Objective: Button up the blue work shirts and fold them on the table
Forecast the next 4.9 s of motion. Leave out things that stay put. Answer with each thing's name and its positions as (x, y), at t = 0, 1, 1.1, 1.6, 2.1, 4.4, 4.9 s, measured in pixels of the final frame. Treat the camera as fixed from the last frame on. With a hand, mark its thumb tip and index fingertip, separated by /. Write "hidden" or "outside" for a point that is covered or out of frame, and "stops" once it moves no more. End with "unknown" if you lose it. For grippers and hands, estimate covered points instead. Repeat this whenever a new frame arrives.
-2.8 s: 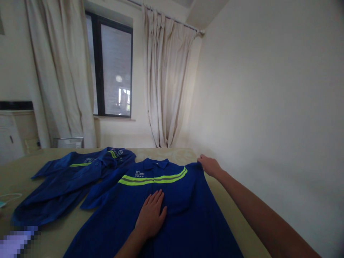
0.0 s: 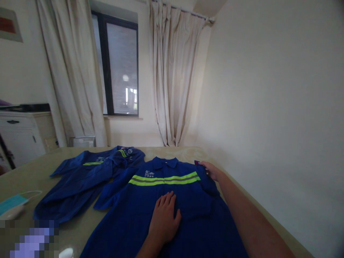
dark blue work shirt with wide reflective stripes: (164, 208) (166, 208) (166, 209) (166, 206) (167, 204) (175, 215) (175, 215)
left hand: (179, 208)/(176, 195) (178, 208)/(176, 195) (178, 208)/(176, 195) (178, 209)/(176, 195) (179, 209)/(178, 196) (183, 202)/(183, 193) (183, 205)/(182, 195)
right hand: (196, 163)/(197, 166) (215, 166)/(218, 167) (214, 169)/(217, 170) (216, 161)/(220, 157) (191, 185)/(194, 175) unknown

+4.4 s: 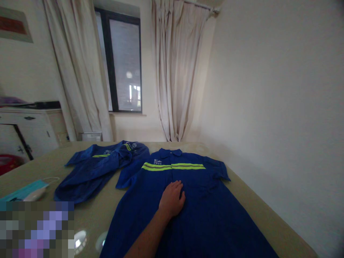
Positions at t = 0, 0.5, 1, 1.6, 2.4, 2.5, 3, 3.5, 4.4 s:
dark blue work shirt with wide reflective stripes: (174, 195) (174, 195) (174, 195) (175, 196) (173, 184) (172, 183) (173, 187) (173, 192) (171, 186)
left hand: (184, 192)/(184, 184) (184, 194)/(184, 186) (188, 211)/(189, 199) (130, 176)/(127, 174) (141, 175)/(136, 167) (148, 177)/(148, 168) (153, 206)/(151, 191) (148, 230)/(145, 211) (128, 177)/(131, 175)

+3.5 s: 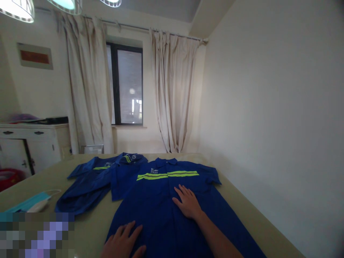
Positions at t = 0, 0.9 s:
left hand: (143, 243)/(142, 224) (126, 188)/(129, 187)

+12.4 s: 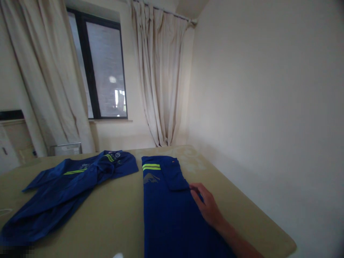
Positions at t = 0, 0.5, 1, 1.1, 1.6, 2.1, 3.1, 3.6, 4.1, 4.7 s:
dark blue work shirt with wide reflective stripes: (169, 204) (171, 203) (175, 201) (167, 192) (169, 186) (195, 167) stops
blue work shirt with thin reflective stripes: (70, 188) (70, 188) (70, 188) (70, 188) (70, 188) (85, 195) (115, 210) (113, 205) (99, 197) (96, 198)

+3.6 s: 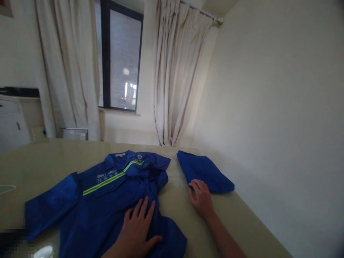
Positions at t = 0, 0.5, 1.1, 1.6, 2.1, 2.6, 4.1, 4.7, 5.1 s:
blue work shirt with thin reflective stripes: (116, 204) (102, 192) (99, 192) (99, 189) (115, 202) (129, 199) (139, 197) stops
left hand: (158, 235)/(155, 202) (115, 197)/(131, 182) (127, 193)/(122, 180) (126, 183)/(127, 187) (131, 199)/(125, 195) (142, 197)/(136, 181) (149, 206)/(150, 208) (138, 199)/(144, 192) (143, 203)/(139, 191)
right hand: (191, 188)/(189, 186) (190, 189)/(188, 188) (191, 189)/(189, 190) (191, 190)/(189, 191) (190, 189)/(188, 189) (165, 213)/(166, 188) (175, 208)/(162, 196) (188, 200)/(187, 192) (190, 190)/(186, 191)

